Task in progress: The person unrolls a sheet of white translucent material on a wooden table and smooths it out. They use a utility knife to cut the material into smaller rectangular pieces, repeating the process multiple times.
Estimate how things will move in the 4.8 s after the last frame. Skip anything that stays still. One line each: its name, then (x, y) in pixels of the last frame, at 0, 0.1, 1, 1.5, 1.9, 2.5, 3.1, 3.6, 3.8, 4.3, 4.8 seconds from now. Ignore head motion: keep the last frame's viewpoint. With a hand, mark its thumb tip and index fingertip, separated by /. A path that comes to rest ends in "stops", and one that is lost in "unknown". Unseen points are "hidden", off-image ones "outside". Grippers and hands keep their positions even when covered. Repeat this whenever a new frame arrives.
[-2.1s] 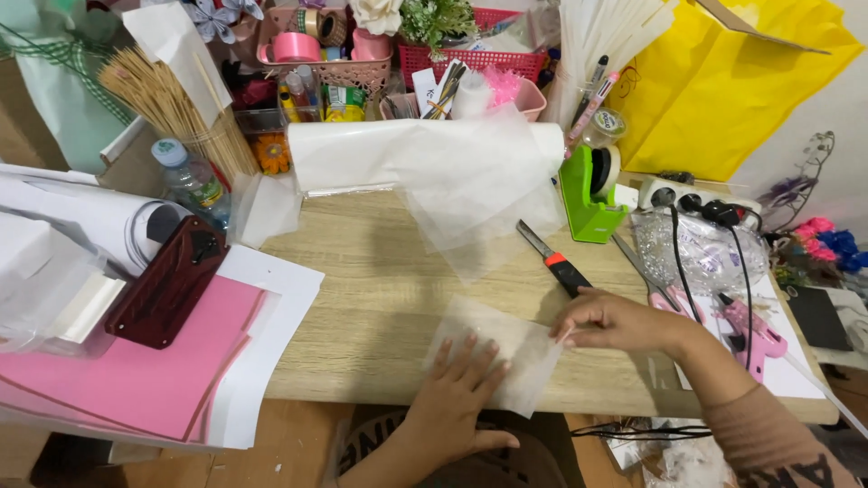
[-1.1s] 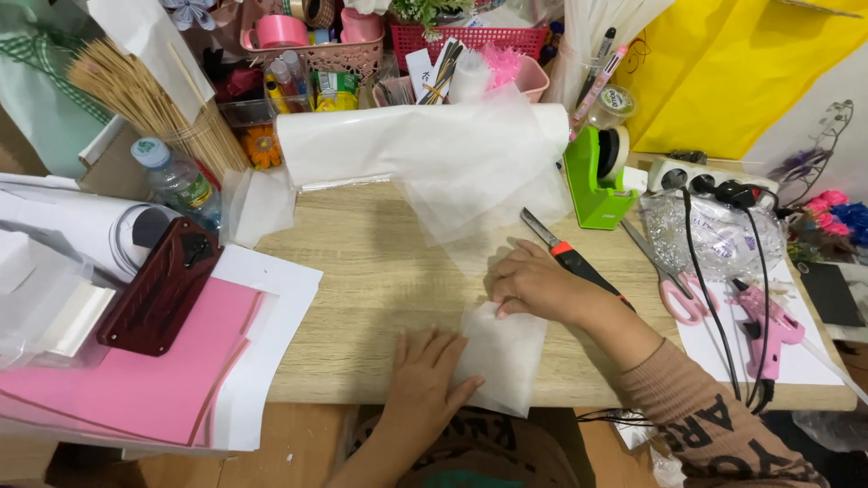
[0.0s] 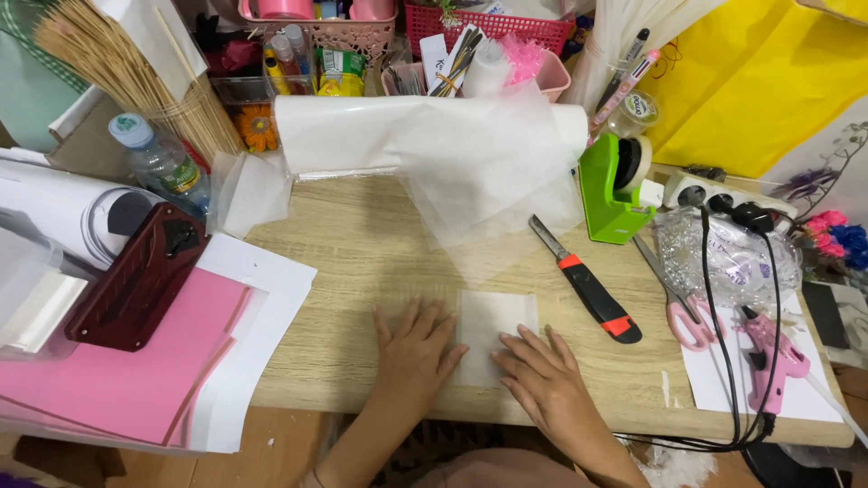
left hand: (465, 346)/(452, 321) (475, 348)/(455, 315) (474, 345)/(457, 311) (466, 343)/(457, 311) (463, 342)/(458, 313) (463, 341)/(456, 312) (462, 342)/(456, 314) (463, 342)/(460, 315) (468, 355)/(464, 321) (467, 352)/(462, 319) (454, 390)/(445, 383)

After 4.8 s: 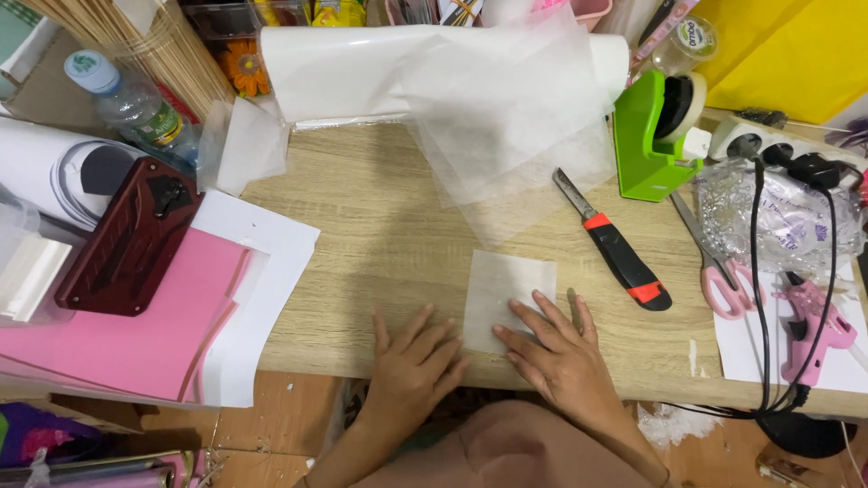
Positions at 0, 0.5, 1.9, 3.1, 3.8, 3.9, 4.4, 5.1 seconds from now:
translucent white sheet: (509, 298) (508, 298) (531, 292) (530, 305) stops
black and red utility knife: (610, 241) (610, 241) (610, 241) (603, 429) (577, 430) (569, 427) (548, 412) (550, 402)
left hand: (466, 357)/(457, 350) (458, 347)/(458, 338) (536, 309)/(523, 255) (526, 303)/(526, 259) (534, 307)/(525, 254) (538, 313)/(529, 257) (544, 325)/(529, 259) (547, 331)/(529, 259)
right hand: (509, 354)/(497, 330) (509, 353)/(494, 329) (509, 355)/(510, 342) outside/(617, 432) outside/(598, 432) (561, 486)/(584, 429) (523, 468)/(554, 413) (534, 455)/(557, 403)

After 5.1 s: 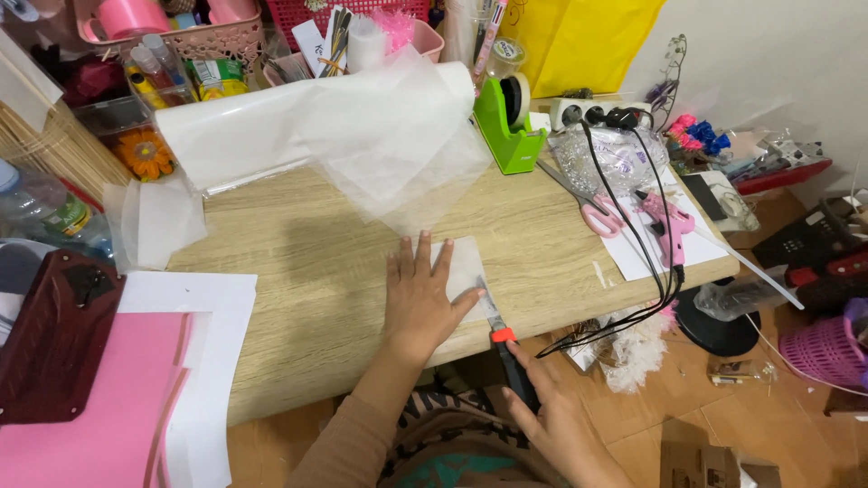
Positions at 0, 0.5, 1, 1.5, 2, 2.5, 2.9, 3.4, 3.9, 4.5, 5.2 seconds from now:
black and red utility knife: (506, 347) (520, 352) (529, 336) (534, 319) (557, 306) (559, 269) (564, 261) (570, 227) (570, 201) (592, 162) (429, 203)
left hand: (482, 289)/(449, 240) (484, 292)/(450, 241) (488, 295)/(451, 241) (486, 298)/(452, 241) (486, 298)/(451, 242) (486, 299)/(453, 242) (486, 300)/(453, 241) (485, 299)/(447, 242) (485, 300)/(449, 241) (482, 300)/(448, 241) (471, 288)/(423, 230)
right hand: (508, 394)/(511, 344) (528, 399)/(528, 343) (532, 377)/(525, 332) (535, 364)/(525, 320) (555, 363)/(542, 320) (538, 336)/(527, 295) (546, 335)/(533, 296) (540, 317)/(534, 280) (528, 301)/(520, 266) (507, 262)/(507, 224) (456, 267)/(457, 244)

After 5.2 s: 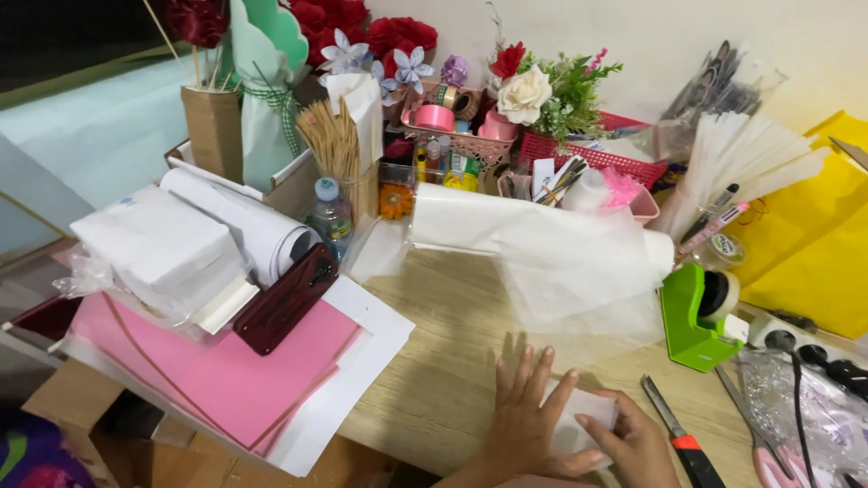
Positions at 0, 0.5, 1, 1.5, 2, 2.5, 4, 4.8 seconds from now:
translucent white sheet: (578, 420) (524, 366) (533, 335) (523, 338) (495, 322) (492, 320) (382, 233) (363, 229)
left hand: (600, 459)/(576, 375) (494, 378)/(489, 366) (359, 279)/(370, 279) (352, 274)/(368, 234) (362, 261)/(370, 245) (358, 276)/(369, 254) (343, 254)/(348, 257) (395, 259)/(394, 257)
right hand: (581, 421)/(591, 398) (540, 370)/(544, 350) (545, 343)/(546, 331) (536, 349)/(535, 336) (512, 330)/(513, 323) (514, 324)/(514, 315) (392, 233)/(397, 220) (374, 205)/(372, 196)

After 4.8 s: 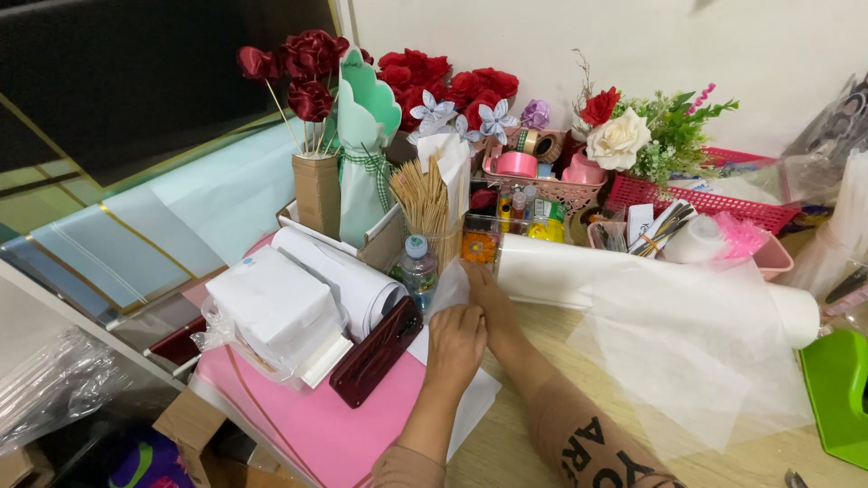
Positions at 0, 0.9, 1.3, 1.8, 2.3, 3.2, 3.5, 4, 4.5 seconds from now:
translucent white sheet: (452, 289) (448, 288) (465, 292) (466, 302) stops
translucent white sheet: hidden hidden hidden (674, 396) (699, 468) outside outside outside outside
left hand: (483, 319)/(482, 316) (472, 328)/(465, 311) (482, 318)/(477, 308) (595, 409)/(609, 397) outside outside outside outside outside
right hand: (464, 267)/(460, 255) (460, 296)/(449, 288) (506, 329)/(495, 311) (701, 486)/(694, 443) outside outside outside outside outside

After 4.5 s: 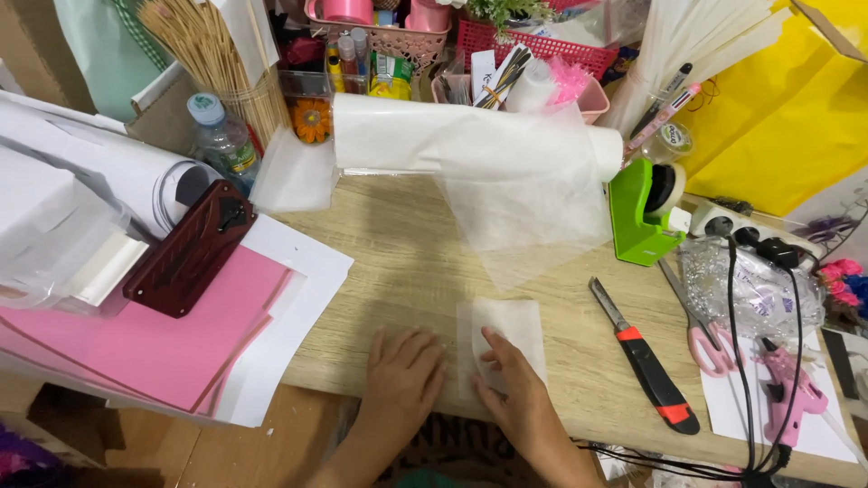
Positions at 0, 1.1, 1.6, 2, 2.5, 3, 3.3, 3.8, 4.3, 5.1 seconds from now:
black and red utility knife: (642, 355) (642, 355) (642, 355) (642, 355) (642, 355) (642, 355) (642, 355) (642, 355) (642, 355) (620, 394)
left hand: (443, 366)/(444, 350) (468, 344)/(458, 324) (468, 339)/(455, 321) (465, 337)/(456, 320) (463, 335)/(455, 321) (462, 336)/(453, 321) (460, 336)/(451, 321) (503, 348)/(492, 305) (526, 373)/(495, 304) (522, 364)/(503, 310)
right hand: (475, 382)/(486, 332) (501, 375)/(487, 354) (502, 376)/(487, 357) (503, 374)/(486, 354) (501, 374)/(484, 353) (497, 374)/(483, 353) (495, 374)/(481, 353) (496, 376)/(490, 369) (497, 381)/(486, 355) (629, 434)/(635, 387)

